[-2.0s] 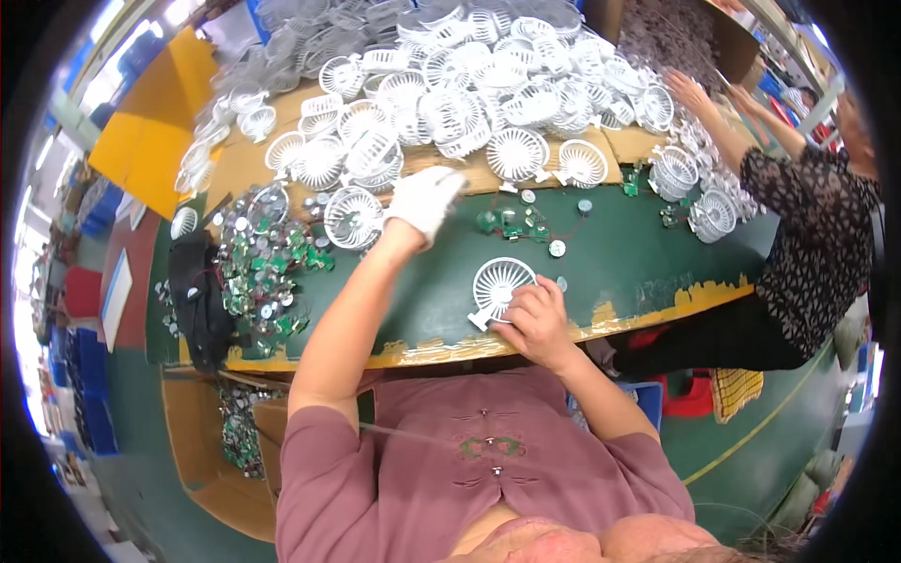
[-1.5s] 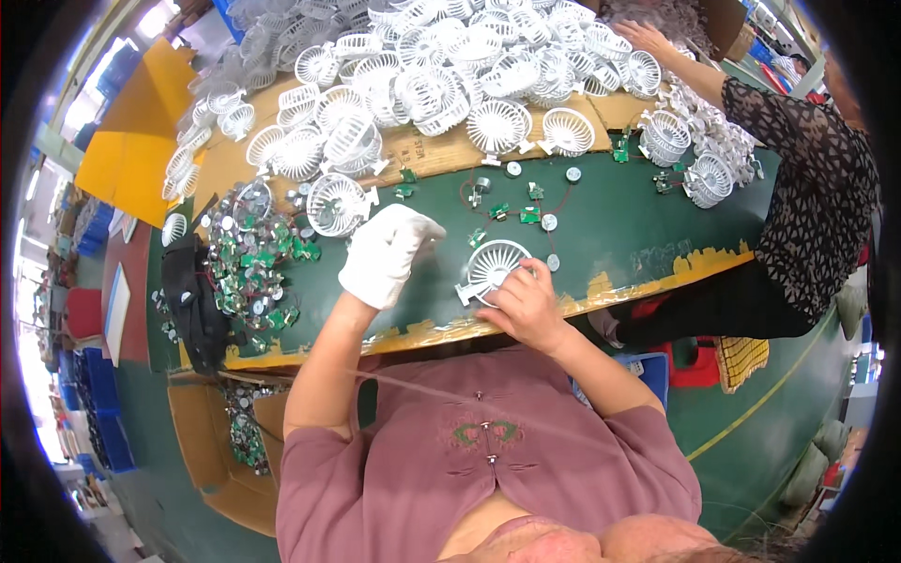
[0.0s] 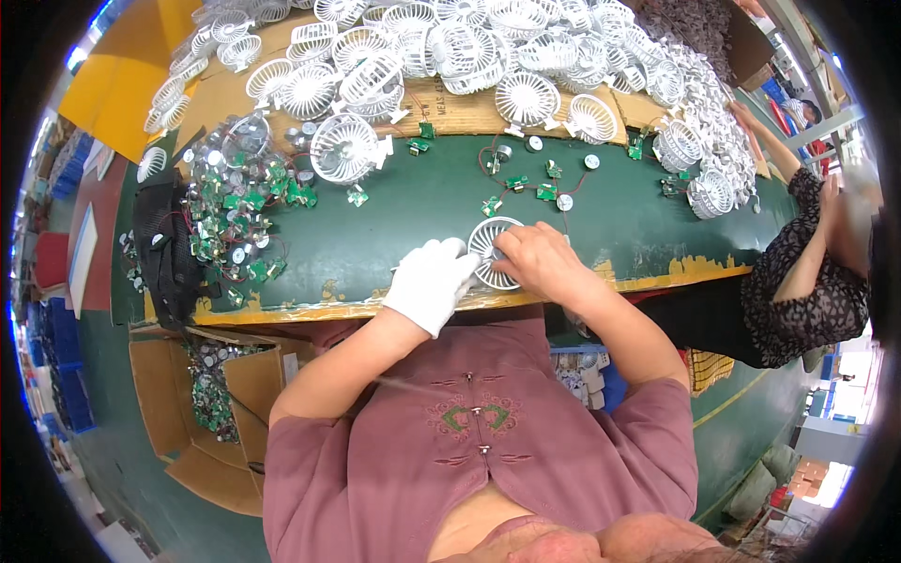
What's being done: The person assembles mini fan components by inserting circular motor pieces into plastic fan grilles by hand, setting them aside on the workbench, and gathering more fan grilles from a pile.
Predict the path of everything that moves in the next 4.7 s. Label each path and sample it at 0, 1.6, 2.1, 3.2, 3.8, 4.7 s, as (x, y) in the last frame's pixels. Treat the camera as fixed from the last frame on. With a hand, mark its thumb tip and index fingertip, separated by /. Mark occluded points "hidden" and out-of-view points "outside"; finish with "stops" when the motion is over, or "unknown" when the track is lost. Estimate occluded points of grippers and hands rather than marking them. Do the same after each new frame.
white fan grille: (593, 120) (593, 120) (603, 125) (502, 248) stops
motor with wired circuit board: (483, 256) (501, 254) (501, 254) hidden hidden hidden
motor with wired circuit board: hidden (461, 240) (349, 205) (491, 249) (496, 254) (503, 251)
left hand: (470, 280)/(469, 267) (465, 251)/(472, 219) (361, 215)/(353, 182) (492, 289)/(482, 232) (471, 280)/(482, 259) (321, 158)/(322, 149)
right hand: (497, 269)/(503, 251) (498, 241)/(493, 201) (587, 155)/(596, 160) (506, 260)/(504, 236) (502, 267)/(510, 253) (536, 117)/(549, 87)

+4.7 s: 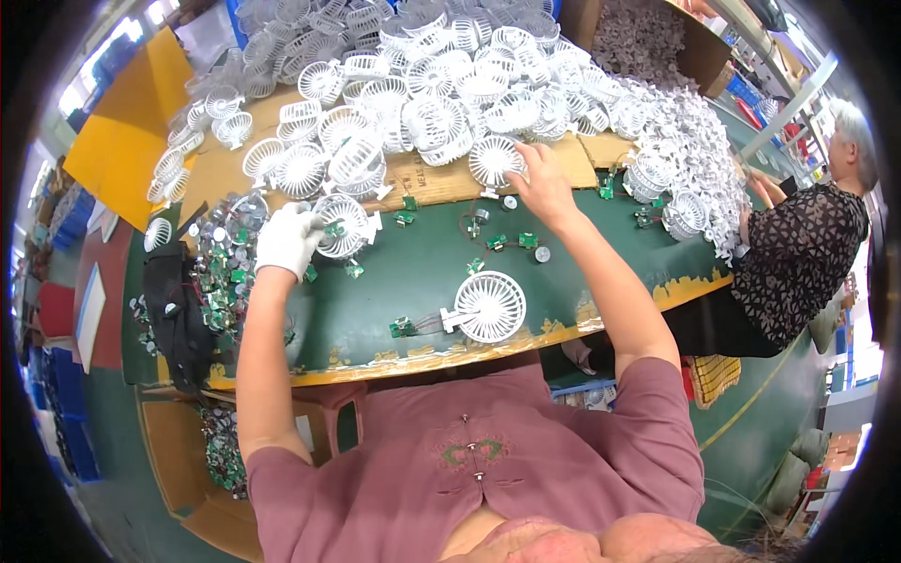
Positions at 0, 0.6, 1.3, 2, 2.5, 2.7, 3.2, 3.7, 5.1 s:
white fan grille: (496, 160) (505, 154) (589, 298) (499, 292) (491, 299) (494, 310) (506, 300) (491, 298) (488, 293)
motor with wired circuit board: (306, 210) (257, 193) (384, 225) (425, 303) (485, 340) (457, 349) (461, 336) (489, 302) (488, 301)
left hand: (318, 234)/(318, 225) (242, 186)/(252, 182) (336, 207)/(367, 213) (365, 299)/(415, 308) (412, 352)/(462, 366) (415, 359)/(442, 369) (460, 360)/(460, 329) (474, 344)/(464, 305) (467, 340)/(463, 269)
right hand: (508, 176)/(516, 146) (493, 170)/(515, 125) (580, 319)/(609, 281) (493, 336)/(508, 325) (472, 354)/(468, 325) (494, 345)/(488, 327) (464, 352)/(463, 323) (485, 320)/(483, 290) (480, 349)/(477, 304)

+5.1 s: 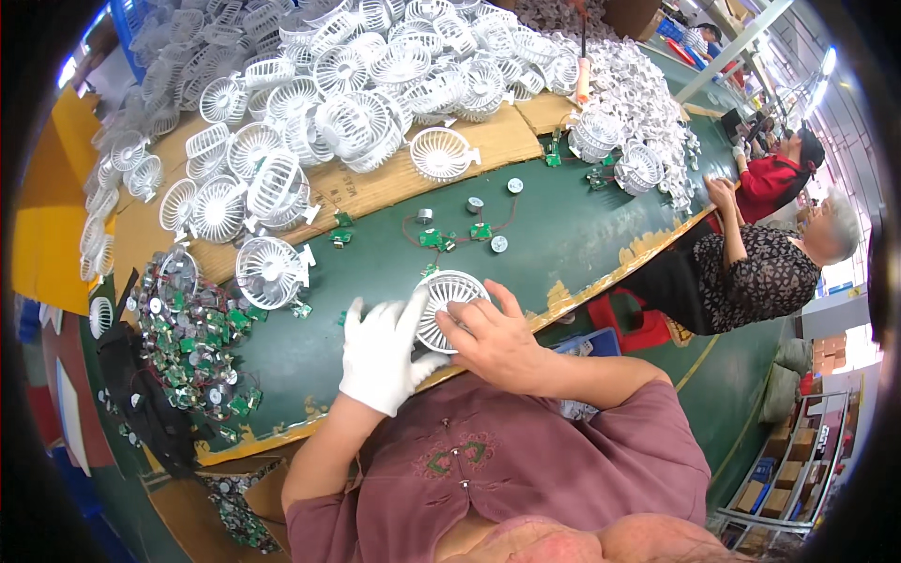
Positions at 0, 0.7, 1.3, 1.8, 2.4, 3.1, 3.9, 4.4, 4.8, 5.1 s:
white fan grille: (452, 311) (597, 229) (623, 179) stops
white fan grille: (441, 153) (441, 153) (441, 153) (441, 153) (482, 262) (481, 322) (450, 321) (443, 324) (448, 330) (448, 330)
motor with wired circuit board: (452, 312) (594, 232) (622, 182) hidden hidden hidden hidden hidden hidden hidden
motor with wired circuit board: (498, 243) (498, 243) hidden hidden (293, 261) (443, 348) (447, 323) stops
motor with wired circuit board: (515, 186) (515, 186) (515, 186) (515, 186) (515, 186) (515, 186) (515, 186) (515, 186) (465, 200) (416, 216)
left hand: (439, 356)/(419, 287) (500, 316)/(500, 273) (468, 270)/(478, 242) (413, 340)/(422, 313) (300, 268)/(290, 235) (464, 364)/(438, 304) (429, 355)/(428, 339) (427, 354)/(415, 325) (475, 249)/(470, 231) (455, 247)/(449, 235)
right hand: (455, 362)/(441, 319) (585, 264)/(591, 231) (617, 206)/(623, 174) (472, 187)/(469, 166) (505, 260)/(505, 256) (467, 380)/(451, 346) (455, 332)/(454, 318) (448, 335)/(450, 324) (468, 315)/(460, 297) (501, 168)/(498, 144)

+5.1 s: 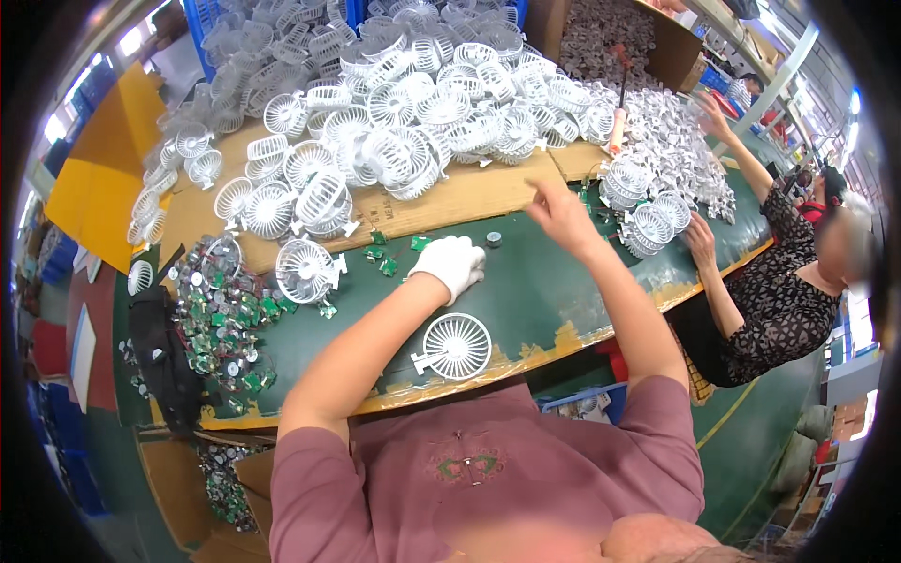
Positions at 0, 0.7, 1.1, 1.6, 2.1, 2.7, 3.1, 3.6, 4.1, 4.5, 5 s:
white fan grille: hidden (545, 183) (473, 313) (461, 337) (456, 336) (456, 340) (455, 343) (459, 338) (459, 338) (459, 338) hidden
white fan grille: hidden hidden (544, 182) (544, 182) (544, 182) (544, 182) (544, 182) (544, 182) (537, 186) (544, 232) (460, 334)
motor with wired circuit board: (411, 264) (308, 264) (354, 331) (407, 365) (432, 355) (452, 343) (452, 345) (458, 339) (458, 339) (458, 339) hidden
motor with wired circuit board: (494, 239) (494, 239) (494, 239) (494, 239) (494, 239) (494, 239) (494, 239) (494, 239) (465, 212) (430, 179) (358, 313)
left hand: (479, 278)/(475, 267) (308, 261)/(303, 240) (349, 331)/(352, 307) (402, 369)/(407, 349) (443, 367)/(429, 321) (435, 368)/(432, 353) (431, 371)/(433, 356) (432, 326)/(430, 303) (494, 254)/(491, 244) (436, 195)/(432, 183) (357, 310)/(357, 277)
right hand: (528, 210)/(527, 187) (561, 201)/(562, 207) (503, 313)/(507, 309) (479, 329)/(475, 321) (446, 383)/(434, 350) (464, 354)/(456, 338) (460, 358)/(455, 344) (507, 274)/(503, 245) (550, 191)/(547, 193) (553, 239)/(555, 237) (471, 307)/(457, 311)

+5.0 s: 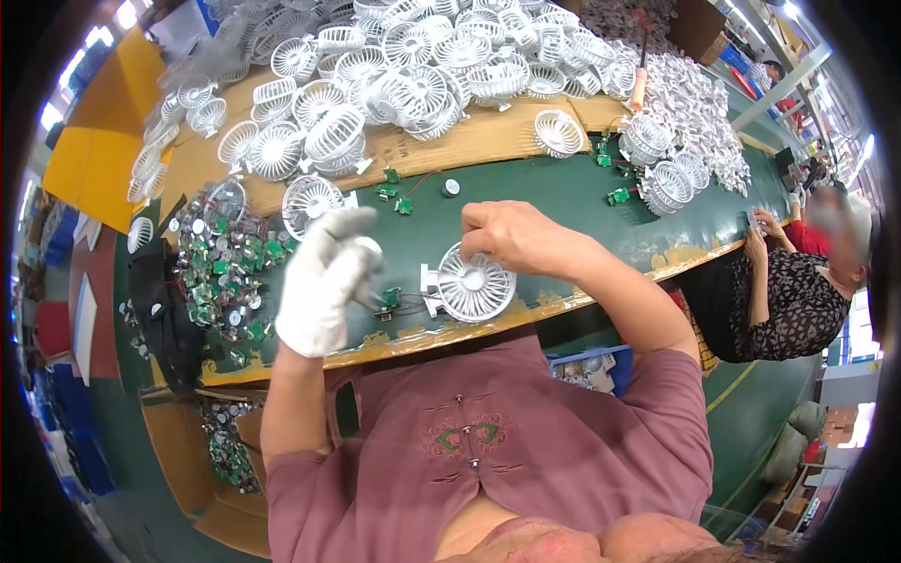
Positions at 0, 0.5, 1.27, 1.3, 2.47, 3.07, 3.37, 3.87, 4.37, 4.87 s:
white fan grille: (559, 132) (559, 132) (559, 132) (559, 132) (556, 131) (504, 203) (464, 273) (457, 273) (455, 267) (459, 276)
motor with wired circuit board: (366, 253) (429, 296) (466, 282) (464, 282) (465, 284) (465, 284) hidden hidden hidden hidden
motor with wired circuit board: (450, 187) (450, 187) (450, 187) (450, 187) hidden (330, 94) (324, 198) (322, 286) (434, 291) (457, 277)
left hand: (365, 250)/(365, 215) (442, 306)/(433, 261) (441, 310)/(443, 291) (439, 310)/(441, 291) (443, 204)/(448, 185) (332, 108)/(329, 83) (275, 214)/(294, 190) (336, 290)/(335, 264) (461, 319)/(436, 249) (435, 310)/(438, 283)
right hand: (486, 251)/(471, 255) (458, 329)/(435, 289) (477, 297)/(473, 278) (474, 299)/(471, 280) (537, 164)/(548, 140) (538, 246)/(536, 229) (500, 303)/(505, 275) (485, 291)/(475, 262) (461, 310)/(448, 283) (472, 289)/(466, 270)

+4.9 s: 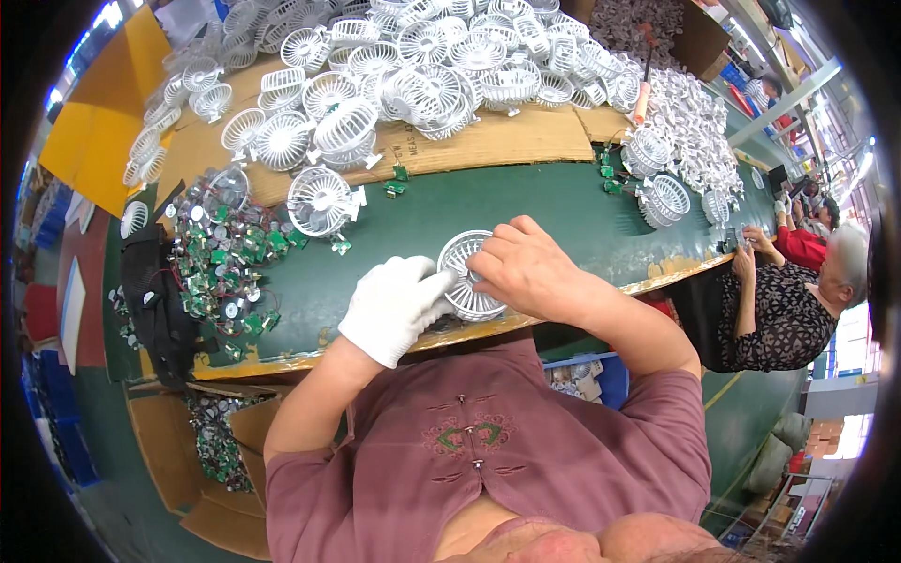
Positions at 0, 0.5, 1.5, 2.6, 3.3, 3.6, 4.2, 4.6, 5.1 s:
white fan grille: (474, 274) (475, 273) (626, 231) (675, 193) stops
motor with wired circuit board: (470, 276) (462, 278) (611, 234) (669, 194) (673, 197) (675, 201) (681, 203) hidden hidden
left hand: (443, 308)/(449, 281) (436, 310)/(441, 285) (494, 292)/(477, 225) (472, 267)/(474, 234) (464, 262)/(466, 241) (472, 268)/(474, 245) (492, 275)/(493, 254) (731, 303)/(722, 255) (758, 385)/(755, 365)
right hand: (481, 289)/(477, 270) (473, 294)/(475, 280) (596, 264)/(627, 228) (652, 223)/(678, 215) (656, 222)/(678, 215) (657, 225)/(680, 217) (665, 228)/(686, 221) (656, 227)/(671, 217) (666, 237)/(681, 224)

